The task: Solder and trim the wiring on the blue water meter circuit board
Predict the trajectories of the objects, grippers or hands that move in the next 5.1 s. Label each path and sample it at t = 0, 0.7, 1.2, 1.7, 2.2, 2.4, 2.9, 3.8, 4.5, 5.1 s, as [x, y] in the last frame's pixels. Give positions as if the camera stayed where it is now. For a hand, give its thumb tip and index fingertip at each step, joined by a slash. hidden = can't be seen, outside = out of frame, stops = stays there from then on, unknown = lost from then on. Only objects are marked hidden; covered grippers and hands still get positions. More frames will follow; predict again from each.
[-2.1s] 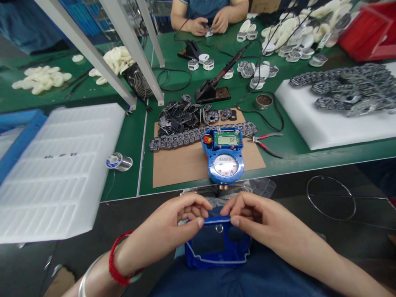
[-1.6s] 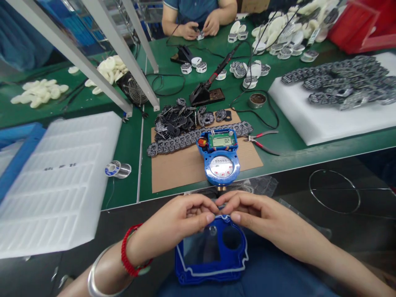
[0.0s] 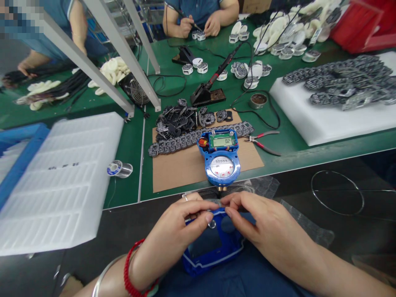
blue plastic meter cover: [213, 240] [212, 239] [208, 239] [217, 227] [219, 232] [217, 234] [212, 205] [222, 181] [220, 180] [216, 188]
white rubber gasket: [213, 239] [212, 238] [209, 239] [217, 223] [219, 229] [217, 231] [211, 203] [222, 179] [219, 178] [215, 185]
left hand: [213, 213]/[223, 208] [212, 213]/[221, 211] [218, 215]/[219, 215] [217, 202]/[227, 193] [220, 207]/[227, 201] [225, 207]/[226, 205] [207, 183]/[209, 174] [204, 201]/[205, 181] [203, 194]/[203, 179] [199, 199]/[202, 183]
right hand: [229, 209]/[229, 216] [225, 210]/[227, 216] [224, 214]/[228, 221] [229, 198]/[231, 205] [230, 204]/[230, 210] [229, 204]/[231, 210] [228, 194]/[233, 194] [233, 184]/[224, 181] [231, 190]/[224, 175] [226, 203]/[220, 208]

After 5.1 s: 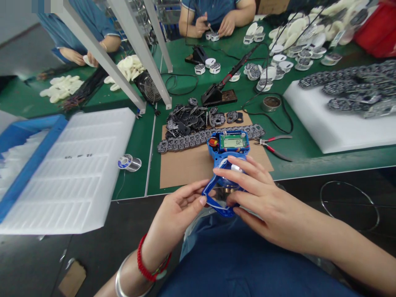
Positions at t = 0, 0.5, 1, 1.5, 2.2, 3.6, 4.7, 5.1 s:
blue plastic meter cover: [226, 188] [224, 196] [223, 197] [223, 197] [224, 191] [232, 176] [229, 176] [229, 176]
white rubber gasket: [225, 186] [224, 194] [222, 195] [222, 195] [224, 189] [230, 176] [227, 176] [226, 176]
left hand: [209, 198]/[211, 182] [212, 203]/[212, 187] [209, 200]/[212, 185] [208, 198]/[210, 182] [205, 197]/[209, 183] [222, 196]/[219, 174] [223, 194]/[219, 174] [219, 194]/[202, 163]
right hand: [236, 204]/[229, 209] [227, 209]/[225, 212] [225, 209]/[223, 215] [227, 212]/[221, 217] [234, 211]/[217, 191] [241, 181]/[245, 158] [233, 198]/[255, 151] [225, 203]/[257, 151]

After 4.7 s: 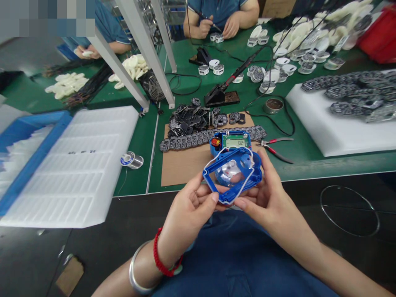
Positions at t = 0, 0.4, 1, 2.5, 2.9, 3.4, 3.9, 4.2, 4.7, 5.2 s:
blue plastic meter cover: [231, 175] [231, 174] [233, 175] [233, 176] [229, 172] [229, 172] [229, 171] [229, 173] [224, 170] [226, 170]
white rubber gasket: [229, 175] [228, 174] [230, 174] [229, 175] [227, 171] [228, 171] [227, 171] [228, 171] [221, 168] [224, 167]
left hand: [225, 192]/[221, 173] [221, 191]/[204, 162] [226, 197]/[211, 165] [219, 195]/[212, 165] [220, 193]/[212, 162] [224, 196]/[214, 164] [229, 201]/[213, 167] [224, 198]/[214, 168] [212, 186]/[206, 166] [214, 189]/[206, 167]
right hand: [235, 196]/[257, 151] [227, 201]/[259, 151] [228, 196]/[261, 152] [231, 195]/[262, 152] [238, 200]/[231, 202] [236, 195]/[231, 201] [234, 198]/[229, 202] [237, 199]/[232, 204] [236, 193]/[231, 194] [237, 192]/[235, 197]

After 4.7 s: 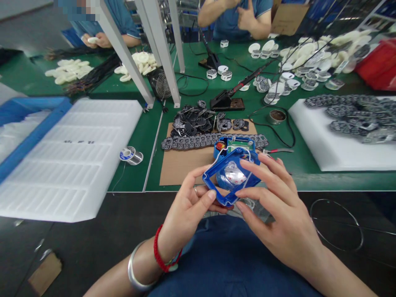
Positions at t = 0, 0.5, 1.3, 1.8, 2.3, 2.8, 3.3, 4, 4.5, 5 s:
blue plastic meter cover: [231, 175] [233, 176] [231, 172] [229, 172] [234, 178] [234, 225] [236, 229] [234, 234] stops
white rubber gasket: [228, 172] [230, 172] [228, 168] [226, 167] [231, 177] [232, 226] [235, 232] stops
left hand: [219, 191]/[212, 169] [220, 193]/[212, 170] [219, 191]/[209, 168] [216, 191]/[202, 169] [213, 194]/[200, 161] [231, 204]/[234, 200] [222, 210]/[228, 212] [240, 214]/[244, 208] [236, 210]/[235, 210] [242, 212]/[247, 207]
right hand: [242, 200]/[237, 200] [243, 198]/[240, 203] [238, 194]/[269, 155] [237, 189]/[234, 175] [246, 189]/[239, 192] [244, 225]/[235, 228] [246, 230]/[230, 222] [243, 237]/[239, 244] [246, 236]/[239, 242] [244, 235]/[250, 245]

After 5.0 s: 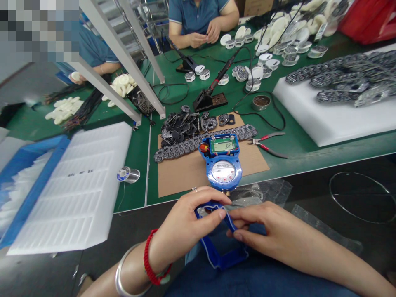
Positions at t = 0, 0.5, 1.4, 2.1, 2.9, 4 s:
left hand: [225, 212]/[230, 206] [224, 210]/[228, 204] [224, 215]/[228, 211] [224, 212]/[223, 214] [223, 216]/[224, 216] [230, 212]/[235, 215]
right hand: [234, 235]/[240, 244] [235, 235]/[242, 244] [229, 223]/[237, 239] [224, 219]/[236, 238] [224, 216]/[235, 240] [229, 216]/[238, 238]

